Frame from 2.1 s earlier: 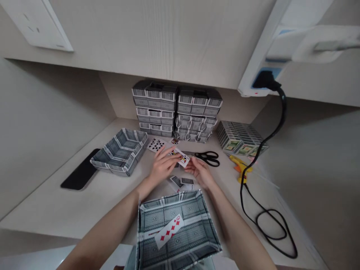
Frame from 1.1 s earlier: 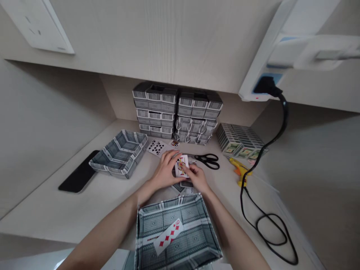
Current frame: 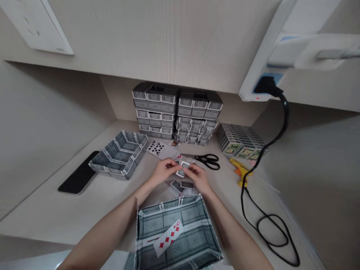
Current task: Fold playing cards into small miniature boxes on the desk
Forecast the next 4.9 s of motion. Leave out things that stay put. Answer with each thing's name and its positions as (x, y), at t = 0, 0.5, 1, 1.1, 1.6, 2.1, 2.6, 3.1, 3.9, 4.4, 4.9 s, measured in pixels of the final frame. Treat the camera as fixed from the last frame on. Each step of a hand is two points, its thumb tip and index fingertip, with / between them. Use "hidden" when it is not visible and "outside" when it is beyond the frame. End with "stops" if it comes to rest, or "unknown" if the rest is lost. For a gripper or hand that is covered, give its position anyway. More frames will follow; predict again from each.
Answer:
right hand: (184, 170)/(184, 169) (185, 170)/(186, 172) (185, 171)/(187, 172) (184, 171)/(187, 172) (184, 171)/(187, 173) (184, 171)/(187, 173) (184, 172)/(187, 173) (185, 171)/(187, 173) (187, 169)/(189, 173) (187, 169)/(190, 175) (188, 169)/(191, 174)

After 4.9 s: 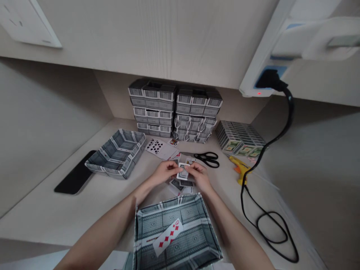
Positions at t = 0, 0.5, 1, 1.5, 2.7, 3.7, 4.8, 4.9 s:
right hand: (187, 167)/(190, 173) (187, 165)/(189, 173) (186, 166)/(191, 174) (184, 167)/(184, 178) stops

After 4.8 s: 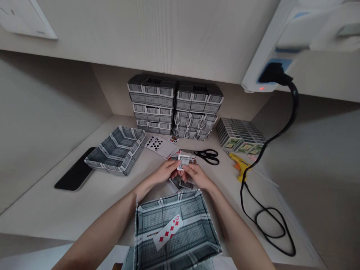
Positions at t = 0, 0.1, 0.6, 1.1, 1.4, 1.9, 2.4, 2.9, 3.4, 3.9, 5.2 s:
black-suit face playing card: (183, 162) (183, 162) (182, 161) (183, 162) (180, 166) (183, 163) (184, 161) (181, 167) (181, 169) (178, 168) (186, 166)
left hand: (182, 162)/(181, 175) (182, 163)/(181, 174) (182, 166)/(177, 173) (182, 167)/(178, 174) (180, 161)/(177, 169) (180, 163)/(175, 170) (182, 169)/(179, 175) (181, 166)/(180, 168) (182, 164)/(178, 171) (182, 161)/(176, 168) (160, 151)/(159, 142)
right hand: (184, 166)/(183, 175) (184, 166)/(183, 175) (181, 168)/(184, 174) (182, 169)/(183, 175) (180, 170)/(183, 177) (186, 162)/(187, 169) (189, 160)/(189, 163) (184, 165)/(185, 169) (184, 165)/(185, 169) (182, 164)/(184, 168) (193, 160)/(193, 159)

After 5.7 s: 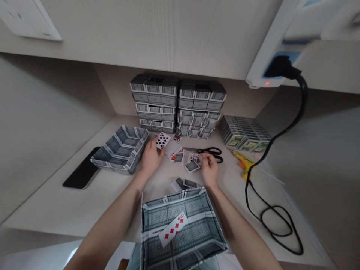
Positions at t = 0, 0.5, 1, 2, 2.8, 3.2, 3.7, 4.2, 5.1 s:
ten of spades playing card: (163, 140) (188, 152) (185, 163) (185, 160) (188, 158) (188, 161) stops
left hand: (164, 149)/(159, 138) (182, 164)/(184, 151) (186, 172)/(187, 149) (186, 173)/(185, 149) (185, 165)/(185, 153) (186, 163)/(183, 161) stops
right hand: (204, 156)/(201, 156) (195, 157)/(196, 152) (189, 160)/(188, 159) (188, 161)/(190, 163) (189, 162)/(188, 156) (188, 160)/(188, 160) (190, 161)/(188, 163) stops

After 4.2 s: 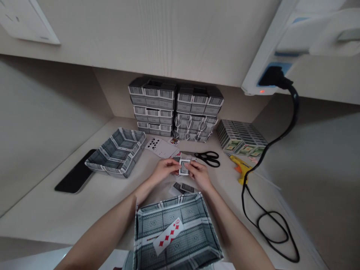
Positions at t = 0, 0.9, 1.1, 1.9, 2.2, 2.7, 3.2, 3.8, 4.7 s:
right hand: (186, 165)/(185, 167) (186, 164)/(186, 169) (186, 164)/(187, 170) (186, 165)/(187, 169) (186, 165)/(188, 170) (187, 164)/(187, 170) (187, 166)/(189, 171) (186, 166)/(190, 172) (184, 165)/(186, 178)

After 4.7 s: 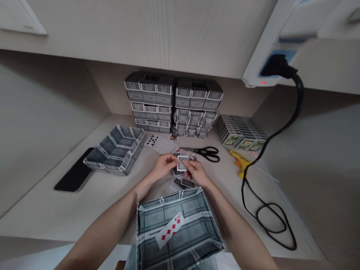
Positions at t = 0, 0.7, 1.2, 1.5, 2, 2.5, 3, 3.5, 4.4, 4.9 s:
ten of spades playing card: (183, 163) (184, 163) (182, 160) (183, 160) (179, 160) (180, 163) (180, 163) (178, 165) (178, 168) (178, 169)
right hand: (184, 161)/(186, 174) (183, 162)/(189, 172) (190, 158)/(186, 160) (189, 159)/(188, 155) (182, 164)/(181, 162) (183, 162)/(184, 164) (184, 162)/(185, 162) (182, 164)/(184, 165) (182, 165)/(183, 170) (181, 163)/(183, 171)

